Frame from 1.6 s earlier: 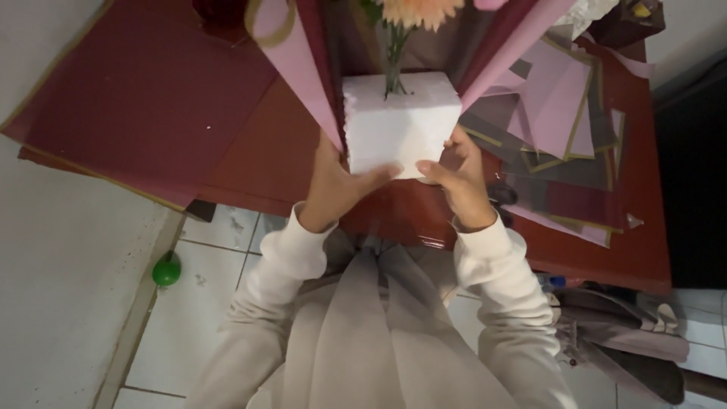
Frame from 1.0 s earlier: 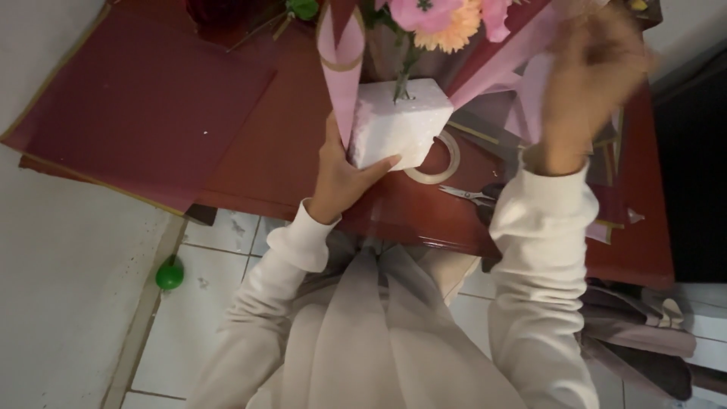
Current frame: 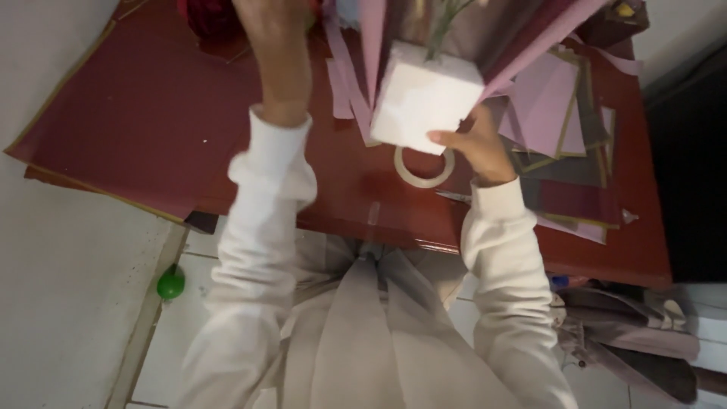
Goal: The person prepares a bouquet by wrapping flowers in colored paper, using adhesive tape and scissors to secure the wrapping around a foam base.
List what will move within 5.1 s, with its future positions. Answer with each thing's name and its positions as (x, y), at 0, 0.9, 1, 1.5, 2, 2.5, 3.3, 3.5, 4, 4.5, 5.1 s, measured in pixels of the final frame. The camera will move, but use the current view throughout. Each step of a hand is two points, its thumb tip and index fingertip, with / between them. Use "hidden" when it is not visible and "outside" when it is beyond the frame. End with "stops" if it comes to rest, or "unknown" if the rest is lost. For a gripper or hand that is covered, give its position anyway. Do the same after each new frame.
flower bouquet on white foam base: (426, 97) (422, 71) (422, 72) (415, 69) (433, 75) (441, 83) (449, 66) (447, 67) (265, 16) (258, 30) (276, 51)
long pink paper strips: (345, 80) (345, 80) (345, 80) (345, 80) (345, 80) (345, 80) (345, 80) (345, 80) (356, 65) (341, 77) outside
left hand: (334, 24)/outside (410, 84)/(407, 64) (405, 83)/(408, 68) (400, 80)/(414, 62) (421, 99)/(405, 56) (429, 108)/(407, 58) outside (380, 56)/(348, 8) (272, 32)/(227, 26) (260, 45)/(235, 28) (273, 57)/(262, 39)
right hand: (426, 133)/(437, 92) (474, 95)/(455, 69) (471, 96)/(455, 74) (442, 109)/(444, 85) (435, 116)/(442, 84) (434, 121)/(443, 80) (441, 96)/(465, 68) (440, 99)/(452, 72) (349, 116)/(348, 77) (361, 80)/(355, 85) outside

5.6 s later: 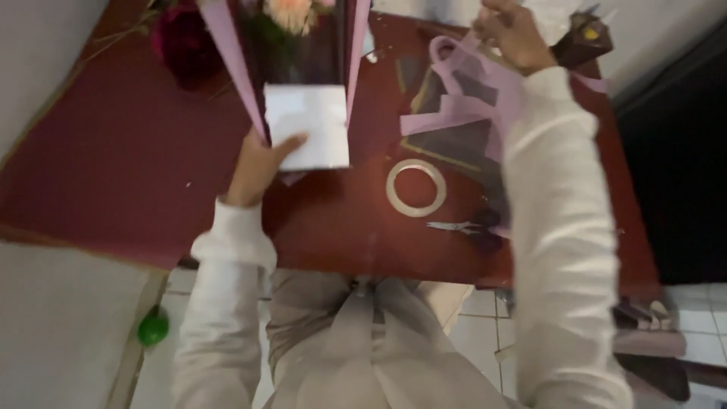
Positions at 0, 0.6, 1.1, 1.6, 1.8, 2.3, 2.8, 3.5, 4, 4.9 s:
flower bouquet on white foam base: (307, 123) (324, 129) (325, 138) (315, 142) (314, 144) (300, 154) (296, 156) stops
pink gold-edged wrapping sheet: (500, 108) (500, 108) (500, 108) (500, 108) (517, 118) (530, 112) (596, 70) (613, 67) outside (607, 99)
roll of adhesive tape: (416, 187) (416, 187) (416, 187) (416, 187) (416, 187) (416, 187) (416, 187) (416, 187) (408, 185) (466, 111)
long pink paper strips: (457, 59) (441, 100) stops
pink paper strip: (441, 119) (428, 89) (440, 59) (465, 74) stops
gray translucent gold-edged sheet: (452, 131) (452, 131) (452, 131) (452, 131) (452, 131) (471, 123) (555, 140) (455, 129) (459, 93) (459, 93)
left hand: (303, 133)/(290, 114) (322, 138)/(315, 119) (322, 149)/(314, 130) (314, 151)/(306, 138) (318, 151)/(305, 144) (303, 159)/(290, 155) (287, 155)/(238, 127) (463, 180)/(453, 128) (416, 212)/(409, 202) (510, 164)/(531, 139)
right hand: (480, 13)/(474, 7) (468, 89)/(459, 91) (464, 24)/(433, 25) (574, 97)/(578, 95) (530, 139)/(554, 151) (542, 137)/(578, 107) (658, 62)/(662, 37) (690, 87)/(725, 56) outside (639, 181)/(668, 91)

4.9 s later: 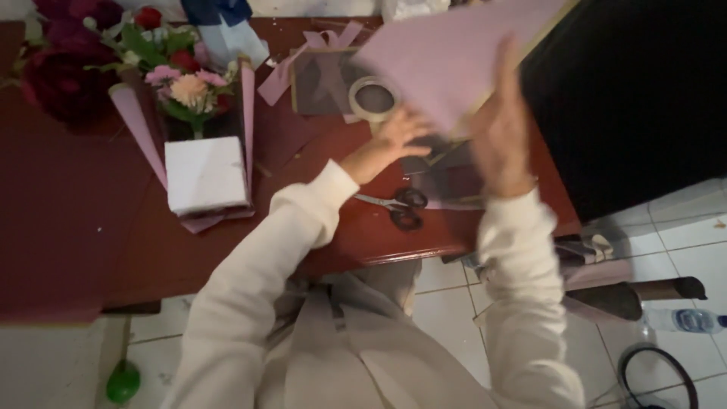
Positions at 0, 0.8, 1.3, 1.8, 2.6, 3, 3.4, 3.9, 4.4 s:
pink gold-edged wrapping sheet: (454, 59) (356, 110) (356, 102) (337, 85) (394, 123) (400, 128) (318, 77) (332, 85) (313, 76)
left hand: (403, 135)/(424, 109) (339, 136)/(309, 119) (346, 114)/(351, 120) (336, 94)/(321, 89) (350, 113)/(364, 100) (387, 133)/(372, 107) (315, 88)/(290, 81) (350, 105)/(321, 82) (344, 100)/(328, 81)
right hand: (476, 125)/(505, 42) (423, 121)/(450, 85) (408, 127)/(417, 99) (405, 128)/(408, 97) (449, 98)/(463, 85) (447, 95)/(458, 85) (391, 134)/(394, 118) (392, 119)/(415, 93) (379, 132)/(356, 120)

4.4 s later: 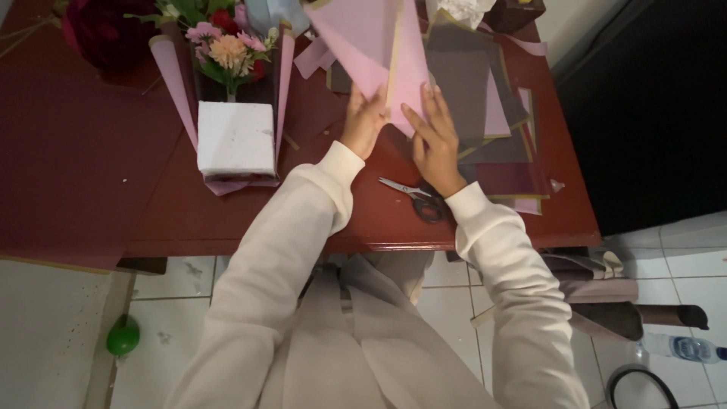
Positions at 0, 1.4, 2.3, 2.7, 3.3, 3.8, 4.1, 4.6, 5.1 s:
pink gold-edged wrapping sheet: (377, 55) (409, 75) (397, 85) (400, 88) (401, 81) (421, 74) (412, 71) (420, 67) (430, 67)
left hand: (389, 86)/(373, 64) (412, 116)/(395, 90) (394, 109)/(350, 61) (390, 118)/(393, 109) (392, 100)/(365, 50) (393, 117)/(411, 93) (398, 121)/(400, 112) (413, 117)/(397, 121) (407, 109)/(400, 110)
right hand: (421, 122)/(401, 107) (423, 118)/(443, 104) (404, 149)/(379, 144) (385, 157)/(368, 144) (413, 136)/(395, 127) (431, 122)/(422, 111) (419, 126)/(414, 119) (430, 120)/(447, 101) (427, 117)/(434, 114)

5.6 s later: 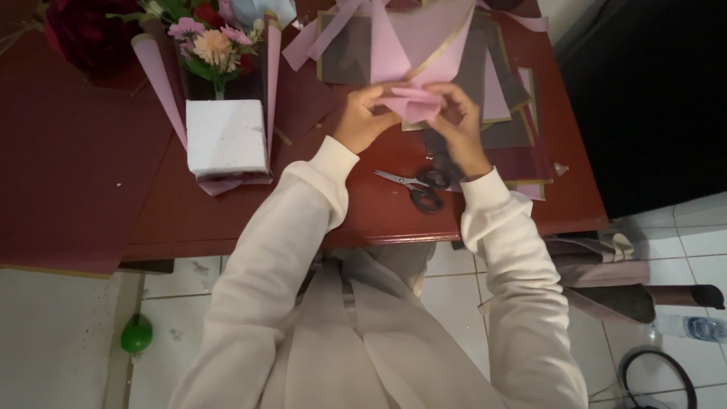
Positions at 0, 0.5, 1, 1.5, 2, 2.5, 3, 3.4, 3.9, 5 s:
pink gold-edged wrapping sheet: (417, 59) (418, 93) (425, 95) (417, 72) (416, 65) (407, 83) (382, 93) (379, 129) (369, 149) (392, 154)
black-handled scissors: (415, 184) (415, 184) (415, 184) (415, 184) (415, 184) (415, 184) (412, 194) (490, 140) (479, 154) (479, 154)
left hand: (409, 111)/(409, 88) (408, 135)/(412, 124) (409, 128)/(415, 115) (397, 94)/(385, 60) (401, 114)/(389, 58) (387, 111)/(381, 76) (355, 92)/(338, 56) (352, 142)/(344, 96) (370, 177)/(307, 134) (388, 209)/(383, 185)
right hand: (427, 114)/(427, 91) (449, 85)/(458, 66) (441, 97)/(459, 77) (421, 103)/(428, 89) (432, 93)/(446, 84) (440, 91)/(477, 66) (409, 213)/(406, 175) (475, 147)/(496, 132) (407, 187)/(434, 176) (427, 182)/(452, 153)

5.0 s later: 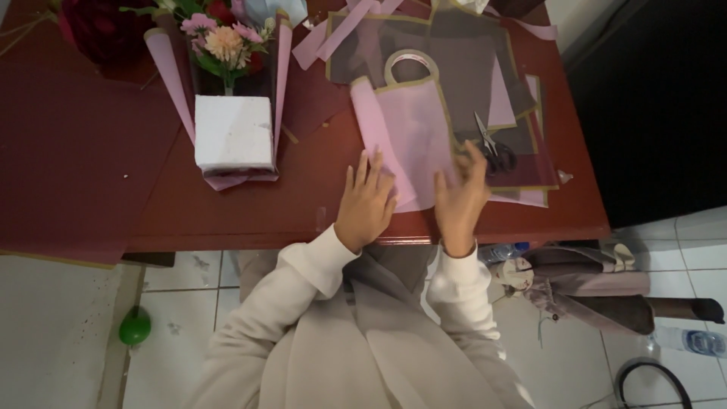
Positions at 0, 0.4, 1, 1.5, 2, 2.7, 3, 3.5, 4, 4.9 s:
pink gold-edged wrapping sheet: (403, 142) (387, 139) (369, 148) (375, 144) (377, 143) (377, 144) (378, 144) (380, 144) (380, 146) (377, 152)
left hand: (396, 198)/(393, 173) (387, 198)/(385, 170) (383, 214)/(365, 177) (390, 215)/(389, 184) (391, 201)/(378, 164) (390, 199)/(374, 157) (382, 196)/(381, 156) stops
right hand: (437, 171)/(463, 142) (410, 194)/(407, 153) (383, 202)/(382, 171) (395, 198)/(393, 166) (398, 193)/(386, 164) (392, 186)/(386, 150) (394, 182)/(390, 151) (396, 134)/(392, 113) (394, 117)/(388, 91) (334, 117)/(315, 108)

